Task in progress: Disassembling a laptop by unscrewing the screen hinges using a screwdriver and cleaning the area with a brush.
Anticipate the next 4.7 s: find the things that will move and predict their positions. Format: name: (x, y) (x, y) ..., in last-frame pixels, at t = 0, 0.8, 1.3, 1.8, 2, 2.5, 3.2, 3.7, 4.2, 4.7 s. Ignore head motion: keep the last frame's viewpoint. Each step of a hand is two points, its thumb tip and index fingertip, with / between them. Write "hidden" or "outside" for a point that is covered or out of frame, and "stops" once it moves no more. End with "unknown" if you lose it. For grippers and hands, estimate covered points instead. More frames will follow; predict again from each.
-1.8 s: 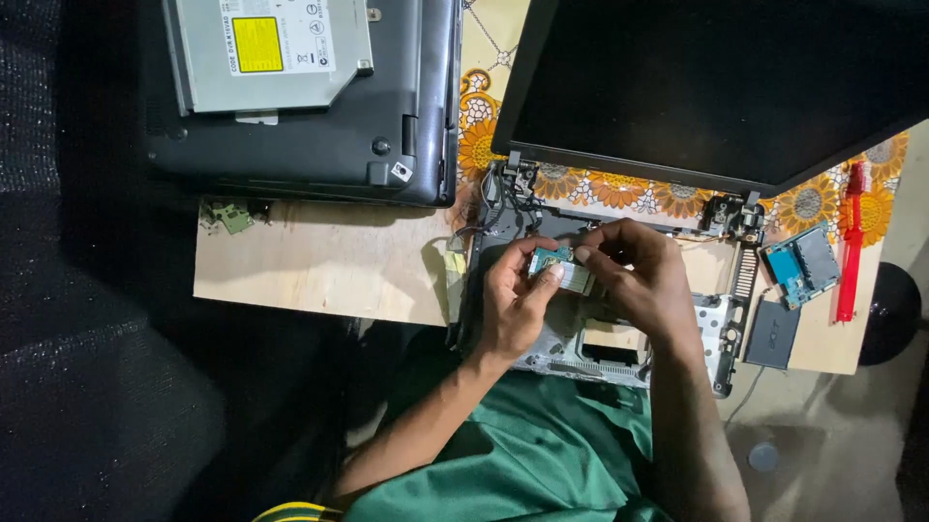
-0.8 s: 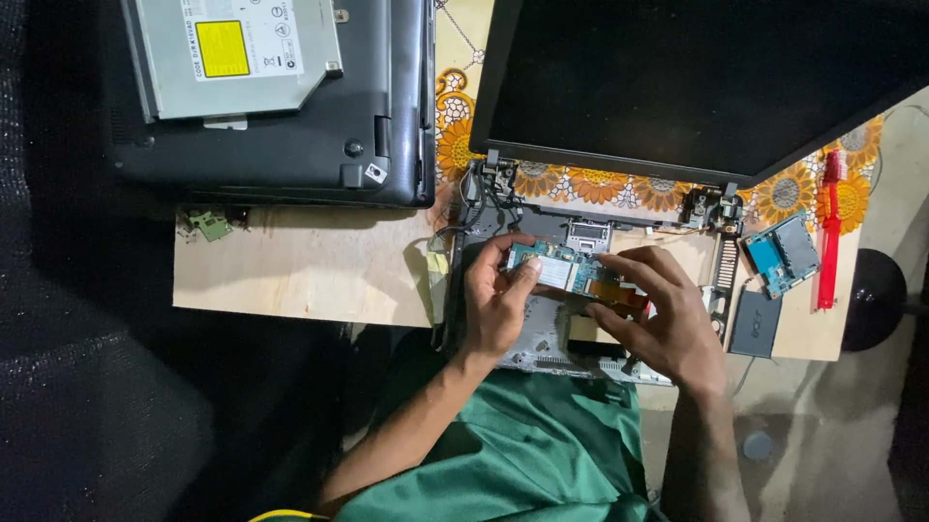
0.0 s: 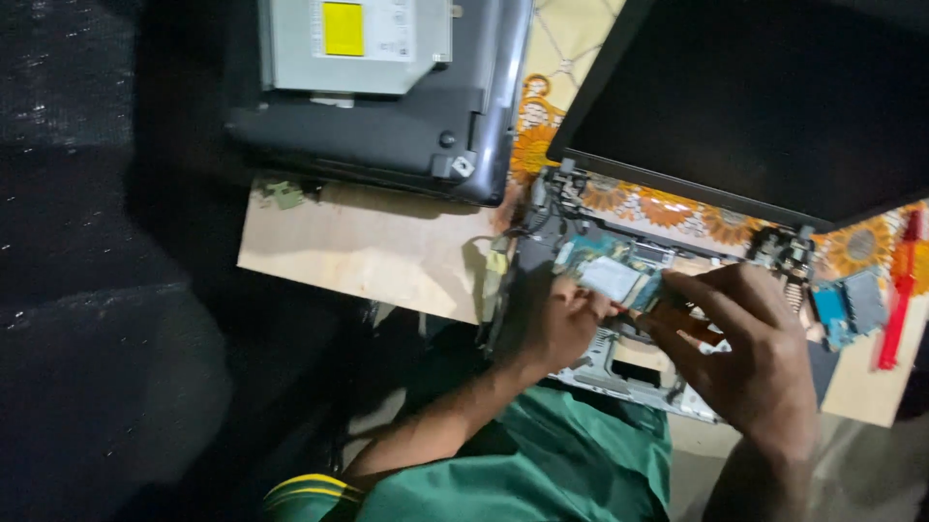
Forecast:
small green circuit board with orange ribbon cable: (621, 281) (364, 253) (369, 253) (395, 260) (450, 283) (867, 336) outside outside outside outside
left hand: (599, 299)/(599, 297) (616, 297)/(626, 296) (609, 295)/(621, 296) (630, 306)/(641, 309) (612, 312)/(625, 305) (641, 343)/(657, 328) (625, 372)/(642, 316) unknown
right hand: (655, 327)/(665, 280) (409, 267)/(415, 255) (413, 270)/(417, 255) (435, 267)/(433, 256) (481, 303)/(484, 286) (820, 400)/(845, 359) outside outside (926, 184)/outside (923, 188)/outside

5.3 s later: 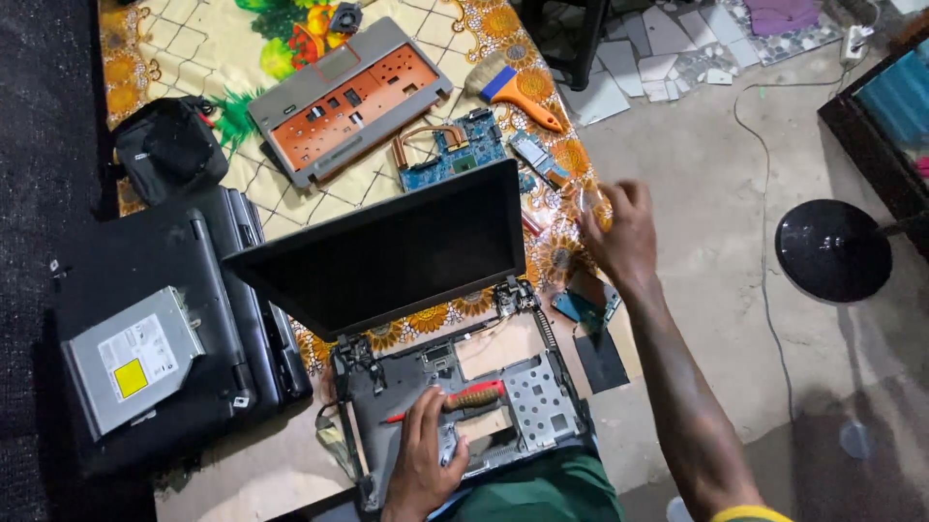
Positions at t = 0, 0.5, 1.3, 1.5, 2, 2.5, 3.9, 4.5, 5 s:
red toothbrush: (533, 228) (533, 228) (533, 228) (533, 228) (533, 228) (604, 248) (391, 424) (323, 426) (310, 405)
left hand: (466, 447)/(444, 397) (465, 441)/(445, 393) (460, 439)/(443, 397) (457, 436)/(437, 393) (452, 438)/(436, 396) (437, 440)/(421, 408) (416, 447)/(403, 424) (430, 445)/(420, 420) (429, 446)/(426, 436)
right hand: (585, 218)/(601, 190) (646, 325)/(658, 305) (655, 326)/(673, 306) (660, 319)/(671, 300) (637, 311)/(645, 291) (650, 299)/(642, 264) (452, 454)/(419, 420) (357, 405)/(337, 376) (342, 406)/(350, 400)

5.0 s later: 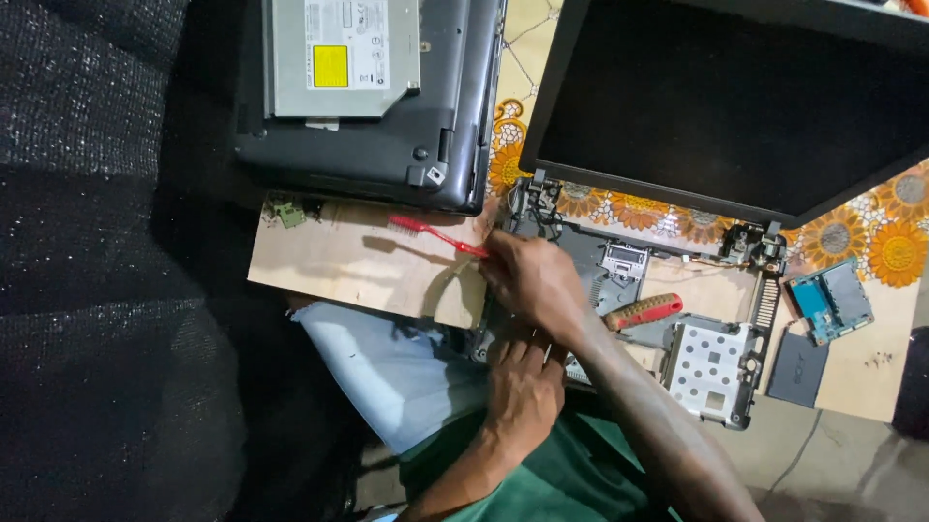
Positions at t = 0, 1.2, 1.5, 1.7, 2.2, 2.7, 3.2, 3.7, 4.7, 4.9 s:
red toothbrush: (459, 245) outside (915, 253) (891, 239) (908, 250) stops
display cable wrapped in yellowish tape: (460, 287) (460, 287) (460, 287) (460, 287) (460, 287) (460, 287) (460, 287) (461, 283) (480, 283) (480, 283)
left hand: (562, 364)/(559, 352) (564, 363)/(571, 330) (565, 369)/(574, 335) (566, 371)/(575, 336) (571, 351)/(576, 336) (570, 349)/(572, 332) (548, 350)/(553, 330) (532, 290)/(527, 245) (549, 333)/(562, 302) (553, 339)/(567, 308)
right hand: (486, 267)/(498, 266) outside (922, 296)/(922, 260) (900, 282)/(903, 256) (724, 265)/(733, 239) (558, 245)/(574, 238) (551, 327)/(562, 306) (542, 371)/(548, 332) (549, 369)/(555, 336) (553, 363)/(560, 339)

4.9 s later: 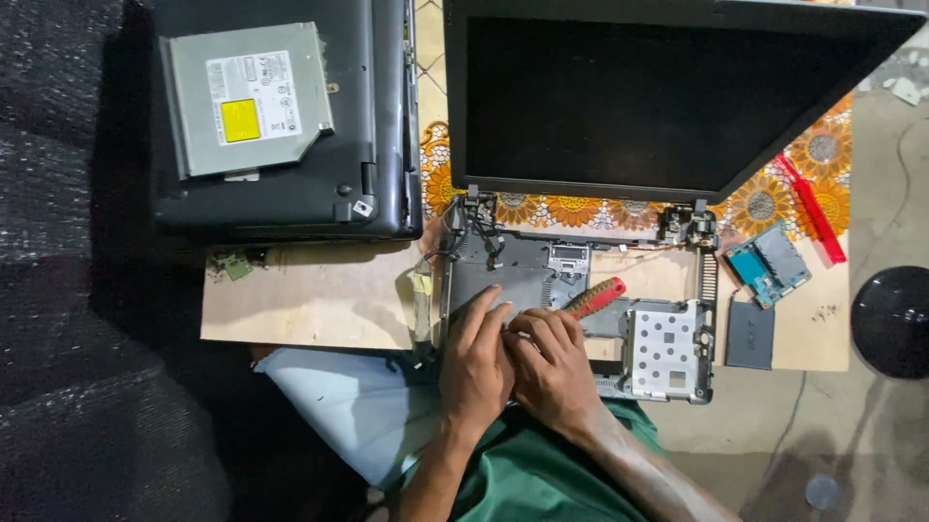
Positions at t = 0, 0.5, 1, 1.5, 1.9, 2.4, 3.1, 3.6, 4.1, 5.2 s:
red screwdriver with brown grip: (581, 306) (581, 306) (553, 309) (462, 206) (429, 268) (458, 214) (450, 261) (453, 212) (436, 193) (456, 157)
left hand: (501, 336)/(510, 304) (497, 337)/(511, 303) (488, 329)/(513, 293) (495, 321)/(507, 277) (502, 302)/(489, 245) (501, 300)/(485, 258) (503, 291)/(488, 230) (506, 288)/(493, 250) (504, 288)/(509, 256) (501, 287)/(483, 254)
right hand: (504, 360)/(506, 335) (612, 298)/(628, 269) (612, 287)/(627, 264) (581, 202)/(598, 170) (549, 261)/(552, 239) (573, 206)/(586, 182) (558, 257)/(560, 233) (564, 194)/(572, 160) (533, 184)/(532, 146) (494, 181)/(484, 139)

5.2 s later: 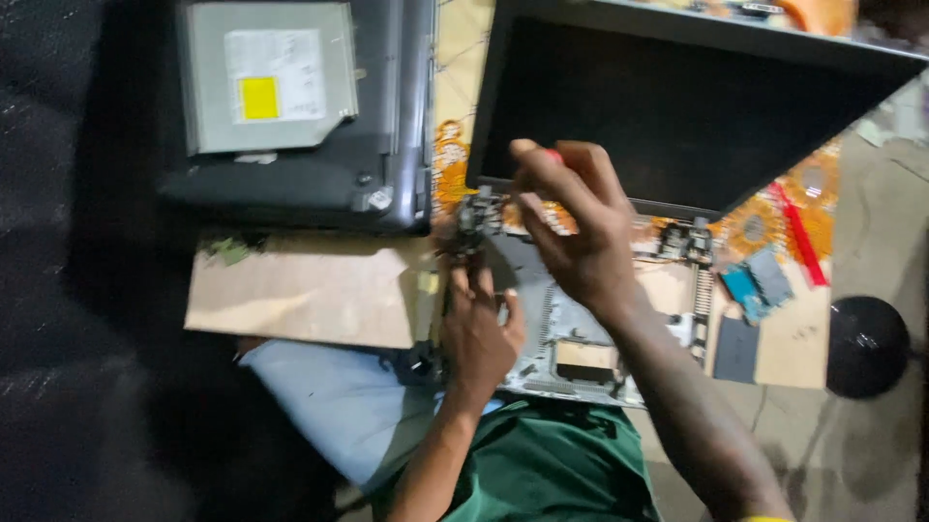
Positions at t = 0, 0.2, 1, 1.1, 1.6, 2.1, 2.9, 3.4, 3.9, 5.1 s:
red screwdriver with brown grip: (540, 165) (513, 165) (512, 178) (509, 168) (525, 149) (511, 162) (538, 161) (530, 182) (542, 189) (534, 183)
right hand: (516, 189)/(514, 146) (489, 177)/(486, 148) (522, 166)/(505, 153) (515, 180)/(493, 173) (503, 166)/(497, 139) (496, 177)/(487, 148) (523, 170)/(520, 143) (507, 185)/(509, 159) (519, 180)/(522, 161) (535, 182)/(532, 152)

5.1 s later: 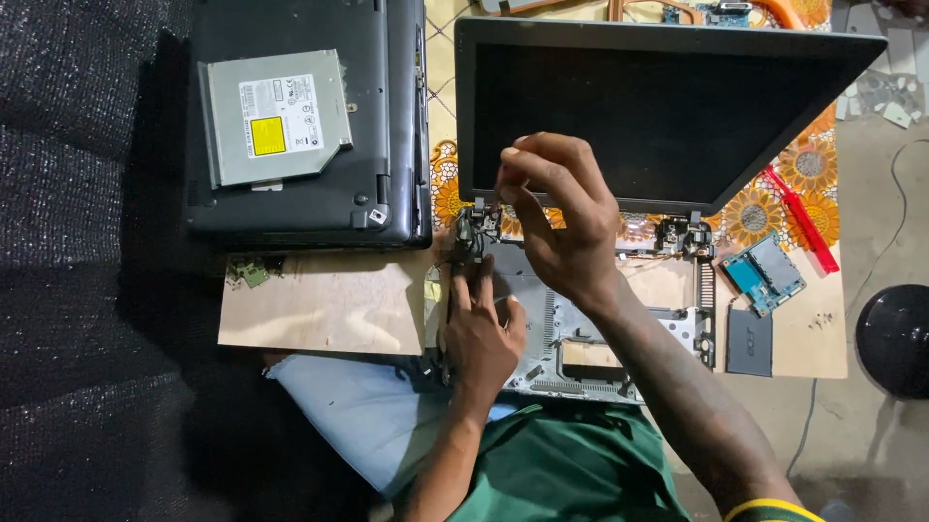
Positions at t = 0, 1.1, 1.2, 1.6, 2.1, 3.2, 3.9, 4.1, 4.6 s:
right hand: (509, 181)/(498, 153) (504, 189)/(492, 162) (506, 188)/(494, 162) (502, 190)/(489, 167) (498, 192)/(486, 169) (501, 192)/(489, 170) (504, 192)/(494, 167) stops

